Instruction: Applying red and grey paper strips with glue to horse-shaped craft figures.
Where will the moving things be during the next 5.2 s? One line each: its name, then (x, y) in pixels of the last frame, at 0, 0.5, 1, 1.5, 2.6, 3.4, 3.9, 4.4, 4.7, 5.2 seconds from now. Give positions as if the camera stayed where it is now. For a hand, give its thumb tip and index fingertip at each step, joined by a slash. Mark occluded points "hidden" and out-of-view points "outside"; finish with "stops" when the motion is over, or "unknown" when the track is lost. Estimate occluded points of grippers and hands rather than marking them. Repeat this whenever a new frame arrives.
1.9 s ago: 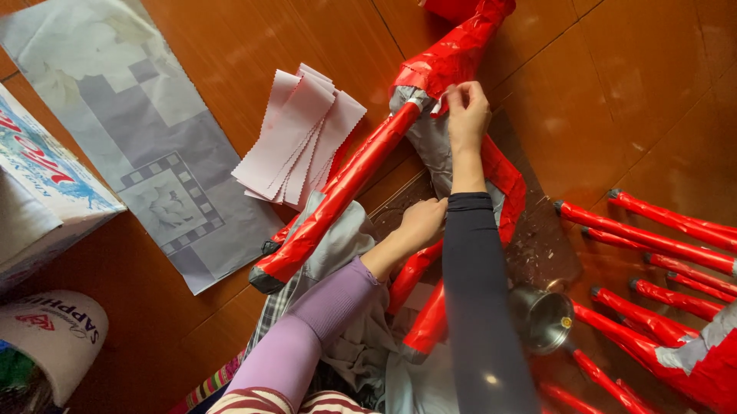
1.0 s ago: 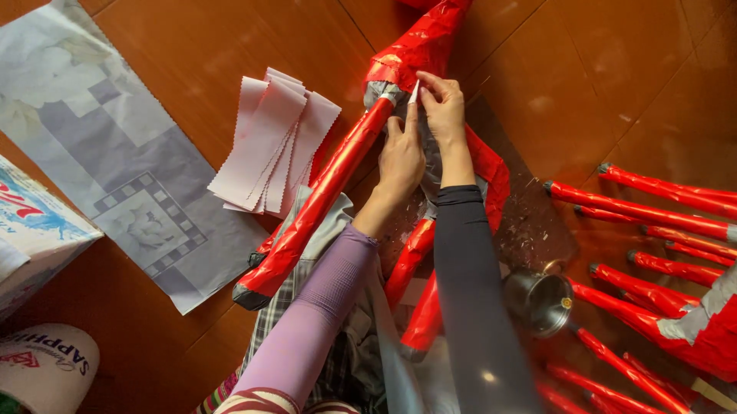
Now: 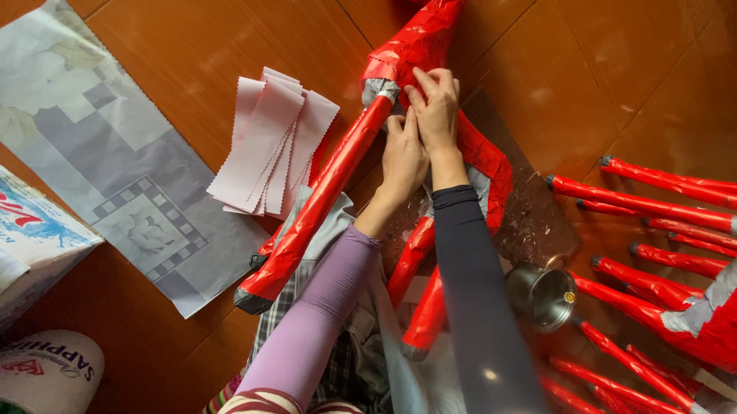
red and grey paper horse figure: (428, 127) (428, 127) (428, 127) (428, 127) (529, 159) (604, 174) stops
thin glue brush: hidden hidden hidden hidden (595, 303) (595, 303) (595, 303) (571, 290) (564, 272) (498, 275)
short red paper strip with white back: hidden hidden hidden hidden (503, 283) (480, 266) (451, 261) (446, 256) stops
left hand: (422, 134)/(413, 105) (409, 132)/(401, 98) (400, 145)/(398, 91) (404, 138)/(404, 96) (413, 242)/(419, 226) (470, 282)/(478, 265) (435, 260)/(434, 263) (432, 257)/(432, 254) (429, 255)/(432, 252) (424, 259)/(429, 259)
right hand: (408, 87)/(417, 71) (404, 95)/(418, 63) (429, 97)/(442, 62) (419, 120)/(431, 87) (478, 283)/(468, 257) (447, 264)/(449, 260) (502, 282)/(501, 285) (532, 294)/(538, 288) (519, 286)/(514, 278) (471, 298)/(470, 283)

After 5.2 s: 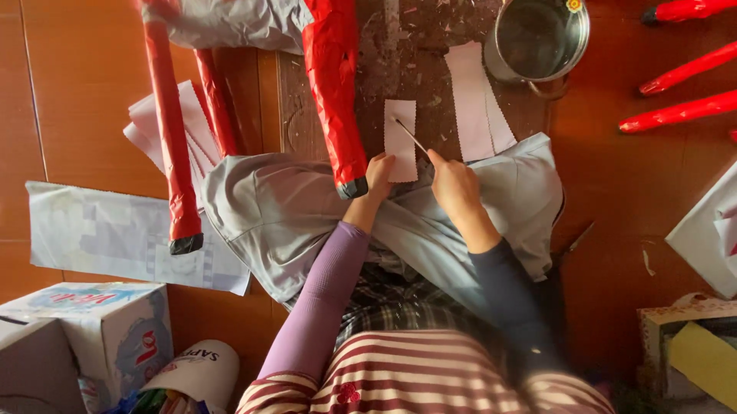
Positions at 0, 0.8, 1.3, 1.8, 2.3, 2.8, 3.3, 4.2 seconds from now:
red and grey paper horse figure: (242, 21) (242, 21) (242, 21) (242, 21) (242, 21) (242, 21) (182, 61) outside
thin glue brush: (412, 138) (412, 202) (404, 130) (425, 131) (528, 67) (498, 119) stops
short red paper strip with white back: (400, 140) (399, 135) (398, 138) (399, 141) (406, 154) (408, 182) (419, 175) (397, 254)
left hand: (394, 155)/(403, 149) (391, 148)/(398, 149) (391, 152)/(401, 152) (392, 156)/(404, 155) (399, 155)/(412, 152) (399, 165)/(405, 158) (300, 141)/(266, 104) (343, 140)/(287, 70)
right hand: (438, 166)/(431, 152) (445, 227)/(439, 213) (429, 164)/(417, 144) (442, 171)/(431, 147) (532, 99)/(532, 91) (429, 199)/(421, 196) (438, 174)/(439, 166) (421, 246)/(415, 242)

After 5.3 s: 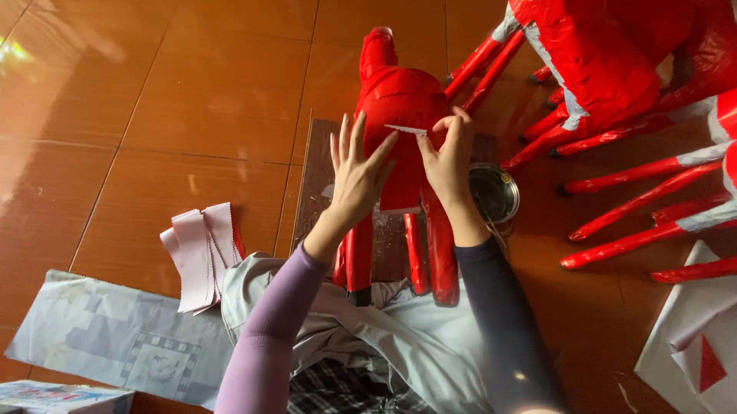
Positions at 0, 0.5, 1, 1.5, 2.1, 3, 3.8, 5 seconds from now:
red and grey paper horse figure: (403, 127) (399, 130) (399, 127) (394, 131) (399, 129) (399, 142) (378, 113) (346, 128)
short red paper strip with white back: (405, 138) (405, 141) (403, 159) (400, 168) (403, 160) hidden hidden hidden
left hand: (391, 166)/(394, 134) (394, 163)/(397, 125) (396, 166)/(394, 122) (390, 183)/(349, 124) (388, 175)/(392, 169) (362, 238)/(355, 213) (370, 234)/(372, 221) (342, 237)/(362, 233)
right hand: (421, 135)/(440, 126) (427, 144)/(435, 119) (417, 159)/(419, 126) (411, 182)/(415, 171) (415, 177)/(416, 173) (426, 226)/(420, 206) (395, 149)/(391, 142) (350, 151)/(349, 143)

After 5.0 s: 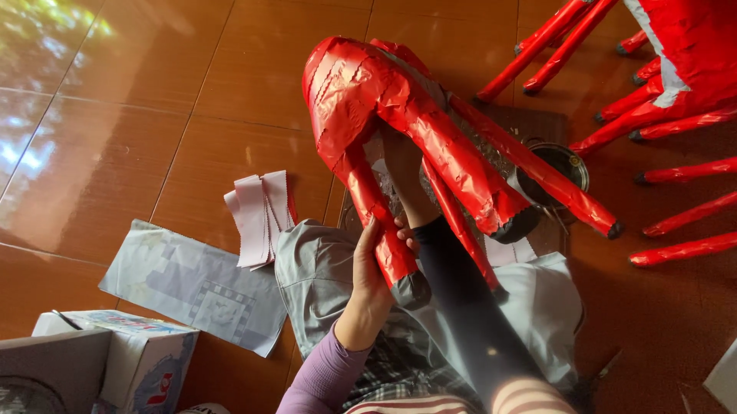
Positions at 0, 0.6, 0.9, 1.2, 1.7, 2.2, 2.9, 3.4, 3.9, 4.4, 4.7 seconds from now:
red and grey paper horse figure: (386, 98) (384, 95) (387, 94) (382, 96) (383, 91) (381, 89) (387, 87) (389, 86) (434, 90) (453, 82) (475, 95)
left hand: (372, 222)/(393, 218) (373, 222)/(391, 214) (380, 225)/(394, 215) (382, 225)/(393, 209) (376, 222)/(391, 215) (375, 221)/(393, 215) (385, 215)/(400, 212) (381, 223)/(404, 216) (402, 234)/(389, 208) (381, 209)/(369, 190) (359, 187)/(342, 168)
right hand: (388, 126)/(387, 117) (387, 134)/(392, 135) (368, 137)/(372, 125) (364, 138)/(378, 120) (378, 135)/(379, 132) (373, 141)/(378, 137) (393, 127)/(392, 123) (450, 258)/(440, 228) (417, 290)/(426, 232) (460, 312)/(460, 232) (453, 222)/(464, 205)

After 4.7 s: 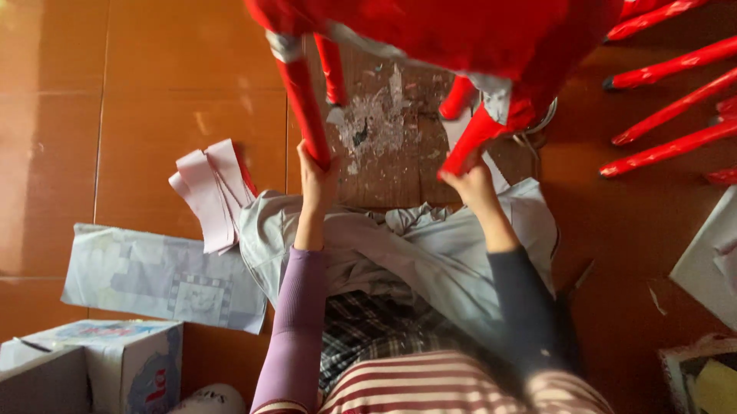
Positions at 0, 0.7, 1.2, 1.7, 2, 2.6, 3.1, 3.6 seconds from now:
red and grey paper horse figure: (443, 29) (418, 53) (437, 37) (436, 21) (458, 17) (456, 32) outside outside
left hand: (335, 156)/(312, 139) (332, 162)/(315, 151) (343, 178)/(316, 150) (342, 185)/(318, 160) (341, 183)/(329, 171) (344, 182)/(333, 167) (331, 179)/(323, 162) (333, 187)/(326, 174)
right hand: (440, 175)/(449, 155) (423, 155)/(437, 124) (433, 172)/(446, 158) (423, 206)/(436, 184) (408, 186)/(412, 180) (359, 90)/(370, 92) (721, 137)/(707, 132) outside

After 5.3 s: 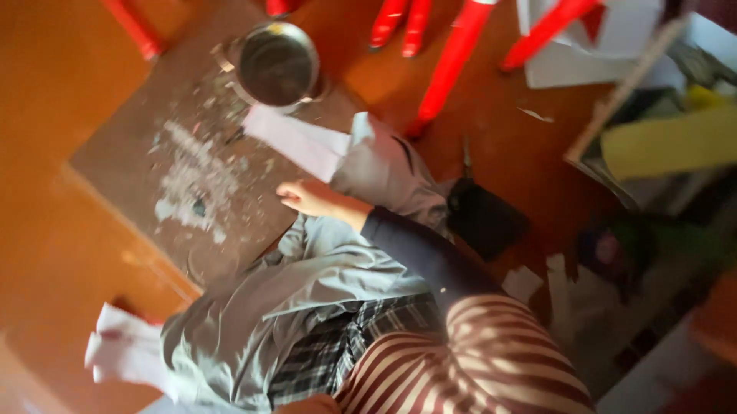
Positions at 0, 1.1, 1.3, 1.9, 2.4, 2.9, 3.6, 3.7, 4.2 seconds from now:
small bunch of pale pink paper strips: (297, 141) (282, 169) (281, 184) (252, 283) (252, 272) (250, 266) (285, 248) (287, 251) (284, 256)
long red paper strip with pale back: hidden hidden hidden hidden (262, 235) (259, 251) (65, 398) (101, 394) (117, 388)
left hand: outside (224, 285)/(225, 277) (231, 279)/(237, 273) (240, 267)/(246, 256) (243, 266)/(251, 260) (244, 264)/(248, 254) (72, 399)/outside (114, 401)/(68, 407) (134, 386)/outside
right hand: (284, 204)/(281, 196) (301, 179)/(306, 155) (297, 192)/(296, 178) (279, 262)/(273, 251) (268, 249)/(266, 247) (271, 250)/(262, 243) (301, 235)/(288, 226) (303, 237)/(289, 226) (298, 246)/(286, 231)

